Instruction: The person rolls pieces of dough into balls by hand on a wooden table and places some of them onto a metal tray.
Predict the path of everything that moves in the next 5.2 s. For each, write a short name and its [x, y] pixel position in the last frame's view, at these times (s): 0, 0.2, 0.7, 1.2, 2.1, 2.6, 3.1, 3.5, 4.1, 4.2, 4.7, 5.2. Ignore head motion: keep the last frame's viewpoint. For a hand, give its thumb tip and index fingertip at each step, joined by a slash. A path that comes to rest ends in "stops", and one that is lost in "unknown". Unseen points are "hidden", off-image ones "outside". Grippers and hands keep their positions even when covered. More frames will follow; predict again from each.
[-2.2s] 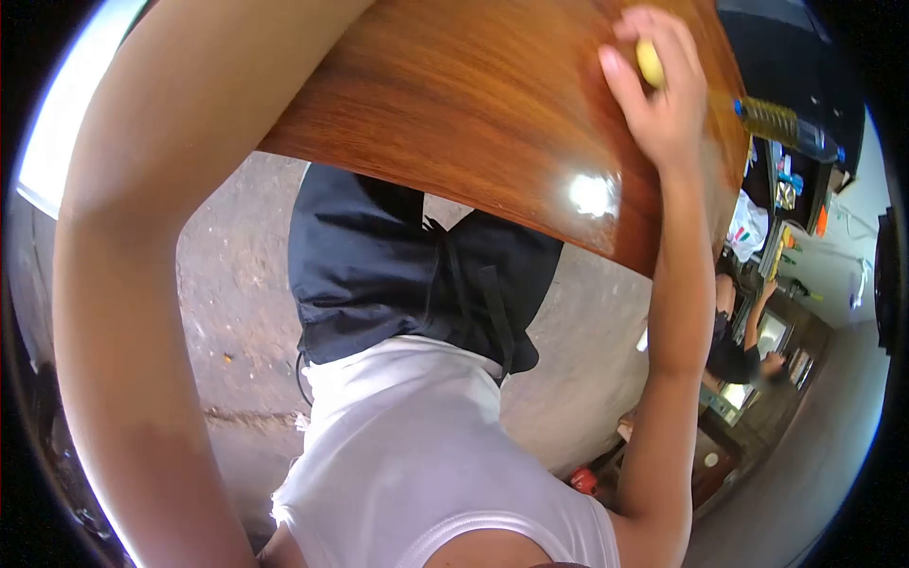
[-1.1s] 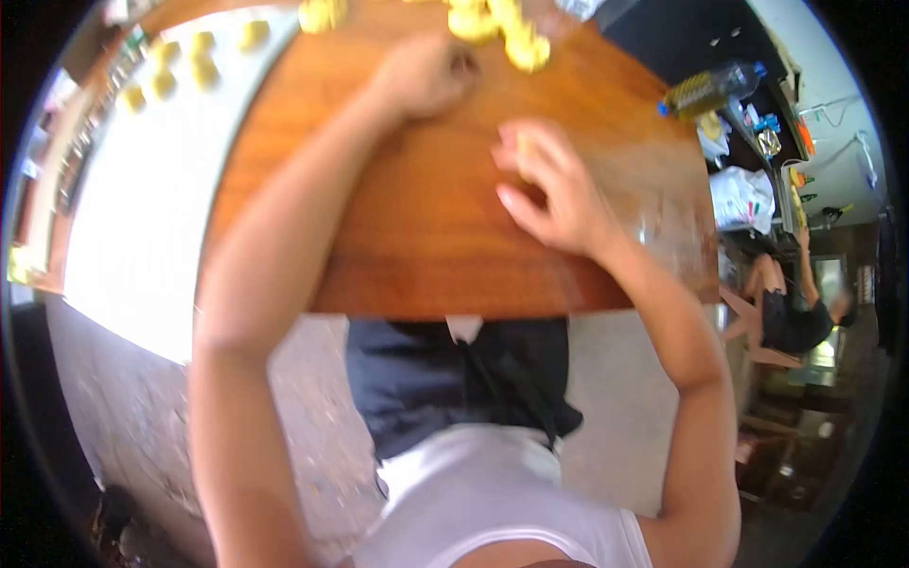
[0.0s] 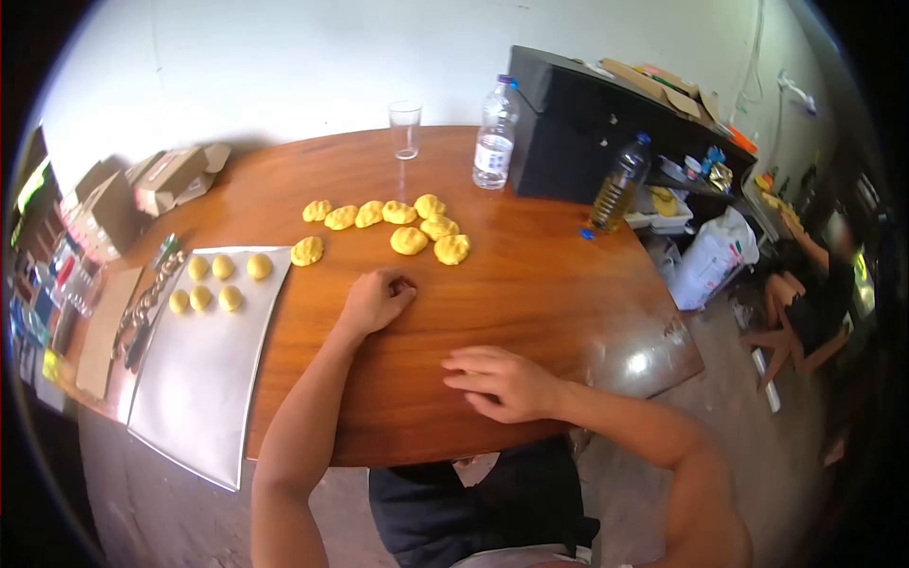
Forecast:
yellow dough ball: [510, 328] [519, 326] [525, 351] [521, 356] hidden hidden [517, 382] [518, 375] [521, 364] [521, 363] [513, 346] [497, 319]
right hand: [470, 393]/[461, 375] [501, 333]/[507, 320] [506, 358]/[511, 340] [500, 361]/[494, 329] [494, 381]/[484, 366] [499, 379]/[487, 355] [500, 386]/[489, 361] [471, 378]/[462, 355] [492, 394]/[481, 380] [501, 361]/[501, 346] [490, 351]/[496, 338] [473, 327]/[483, 315]

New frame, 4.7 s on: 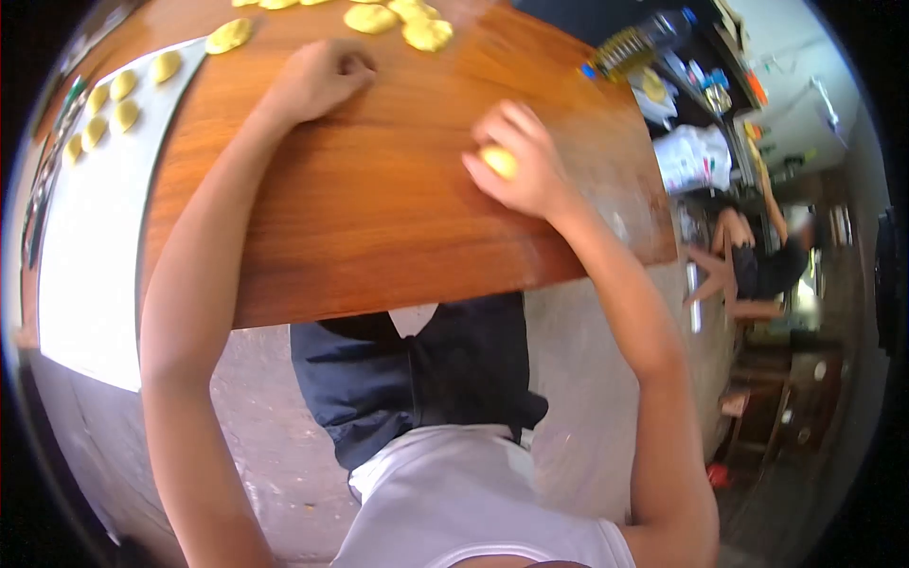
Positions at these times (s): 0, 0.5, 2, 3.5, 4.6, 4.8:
yellow dough ball: [498, 162] [480, 124] [479, 122] [463, 224] hidden hidden
left hand: [366, 74]/[363, 67] [364, 73]/[362, 67] [367, 81]/[364, 73] [368, 79]/[366, 73] [525, 121]/[519, 92] [524, 182]/[536, 153]
right hand: [466, 164]/[478, 147] [446, 129]/[463, 115] [443, 132]/[468, 117] [464, 287]/[449, 224] [537, 62]/[530, 81] [534, 56]/[528, 74]

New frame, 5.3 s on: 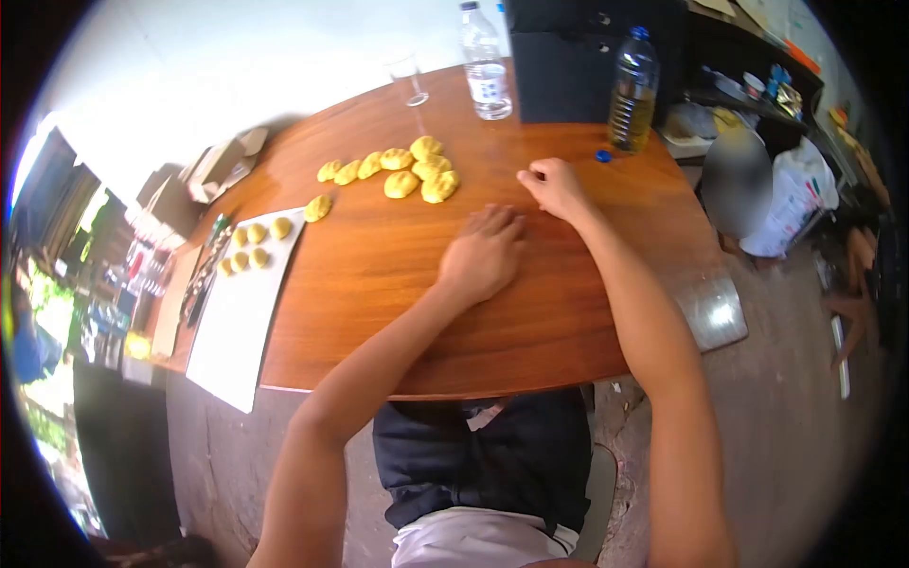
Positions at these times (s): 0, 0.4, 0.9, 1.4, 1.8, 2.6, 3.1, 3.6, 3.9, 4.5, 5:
yellow dough ball: hidden [444, 281] [450, 319] [462, 329] hidden hidden hidden hidden [414, 286] [406, 268] [407, 273]
yellow dough piece: [440, 186] [440, 186] [440, 186] [440, 186] [440, 186] [440, 186] [440, 186] [440, 186] [440, 186] [440, 186] [434, 213]
left hand: [513, 245]/[513, 220] [450, 277]/[451, 250] [454, 322]/[449, 288] [478, 342]/[474, 288] [534, 259]/[521, 225] [485, 324]/[495, 292] [514, 299]/[522, 270] [502, 268]/[501, 257] [428, 280]/[421, 272] [415, 280]/[415, 259] [412, 285]/[410, 263]
right hand: [517, 172]/[536, 186] [518, 175]/[540, 189] [518, 178]/[540, 186] [515, 181]/[537, 189] [501, 189]/[511, 194] [509, 186]/[517, 193] [505, 189]/[515, 197] [506, 192]/[518, 197] [505, 196]/[517, 199] [448, 202]/[468, 164] [435, 219]/[436, 195]

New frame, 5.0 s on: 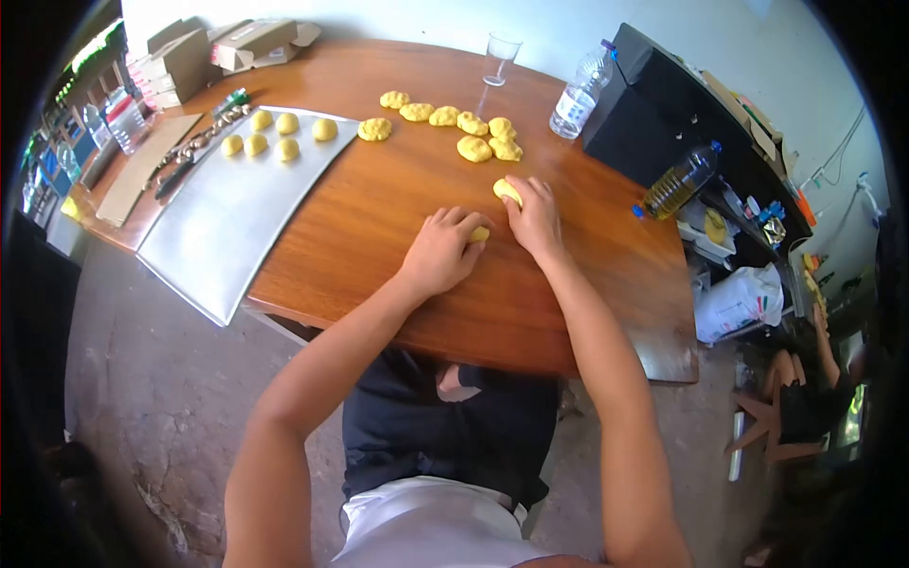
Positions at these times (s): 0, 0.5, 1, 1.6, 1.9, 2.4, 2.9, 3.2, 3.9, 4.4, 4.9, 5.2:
yellow dough ball: [479, 234] [477, 260] [462, 269] [443, 280] [433, 286] [438, 295] [460, 297] [465, 280] [476, 244] [431, 279] [441, 290] hidden
yellow dough piece: [507, 192] [563, 254] [543, 278] [563, 306] [571, 319] [555, 333] [525, 324] [518, 290] [568, 240] [547, 305] [522, 329] [546, 264]
left hand: [478, 247]/[487, 227] [485, 265]/[479, 250] [472, 243]/[464, 255] [493, 279]/[493, 246] [437, 286]/[441, 251] [444, 293]/[454, 258] [459, 299]/[474, 265] [465, 244]/[473, 217] [493, 242]/[466, 251] [434, 267]/[447, 245] [447, 297]/[461, 273] [462, 231]/[462, 210]
right hand: [505, 197]/[516, 177] [558, 226]/[554, 230] [534, 277]/[533, 269] [534, 267]/[542, 259] [569, 337]/[563, 308] [539, 348]/[539, 304] [513, 354]/[507, 300] [514, 294]/[519, 261] [546, 225]/[545, 252] [554, 312]/[546, 296] [525, 332]/[524, 303] [532, 255]/[542, 228]

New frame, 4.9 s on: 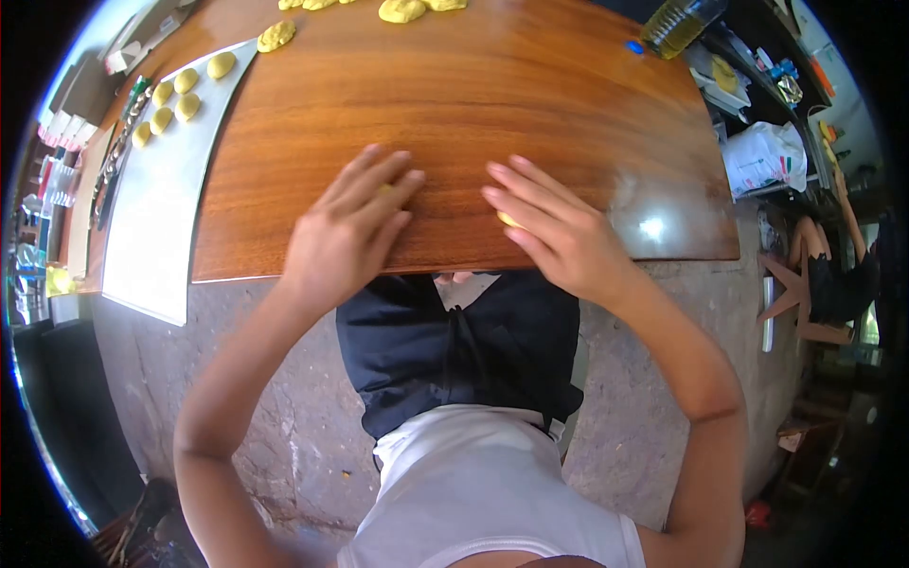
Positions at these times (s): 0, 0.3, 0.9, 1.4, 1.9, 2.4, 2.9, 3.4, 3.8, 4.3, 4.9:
yellow dough ball: [384, 192] hidden hidden hidden [342, 149] [342, 187] [316, 175] [317, 164] hidden hidden hidden
yellow dough piece: [508, 216] [527, 121] [539, 123] [549, 124] [571, 153] [600, 183] [612, 194] [615, 174] [552, 107] [529, 106] [498, 106]
left hand: [394, 198]/[406, 161] [398, 106]/[394, 81] [406, 100]/[402, 70] [382, 104]/[380, 73] [369, 132]/[364, 105] [355, 176]/[352, 151] [342, 165]/[330, 153] [340, 152]/[331, 134] [401, 94]/[390, 84] [393, 89]/[384, 77] [405, 96]/[398, 77]
right hand: [514, 219]/[504, 180] [504, 113]/[511, 77] [487, 103]/[496, 73] [522, 112]/[525, 79] [544, 151]/[540, 118] [574, 174]/[582, 162] [582, 185]/[591, 172] [592, 162]/[602, 154] [531, 105]/[540, 95] [496, 99]/[502, 78] [480, 109]/[494, 98]

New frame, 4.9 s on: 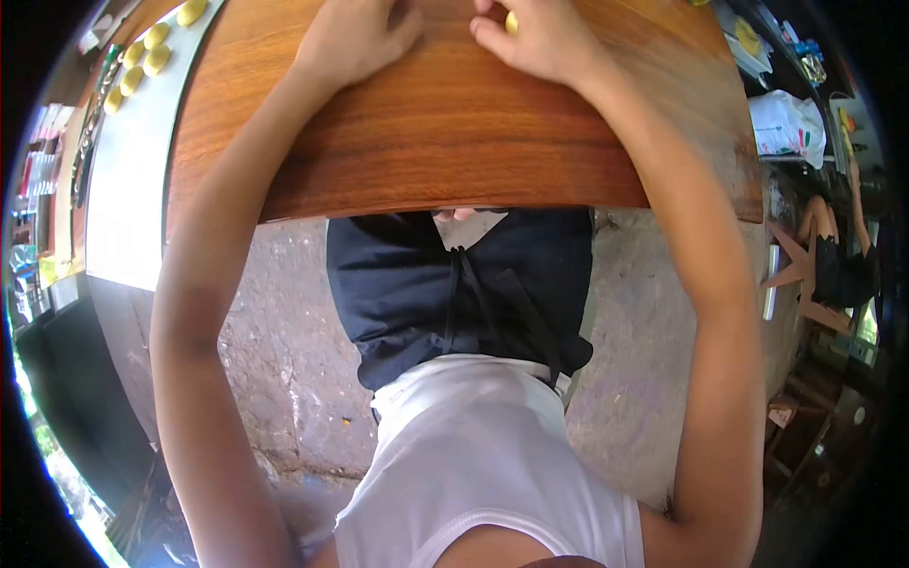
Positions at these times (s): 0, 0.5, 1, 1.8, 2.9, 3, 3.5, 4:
yellow dough ball: hidden hidden [338, 10] hidden hidden [364, 59] hidden hidden
yellow dough piece: [511, 23] [553, 22] [587, 24] hidden hidden hidden hidden hidden
left hand: [399, 13]/outside [416, 9]/outside outside [405, 21]/outside [404, 14]/outside [376, 47]/[380, 14] [397, 33]/outside [397, 9]/outside
right hand: [490, 26]/[507, 14] [512, 7]/[533, 1] [565, 12]/outside [500, 51]/[490, 16] [503, 39]/[495, 6] [544, 85]/[534, 47] [525, 45]/[511, 14] [523, 18]/outside

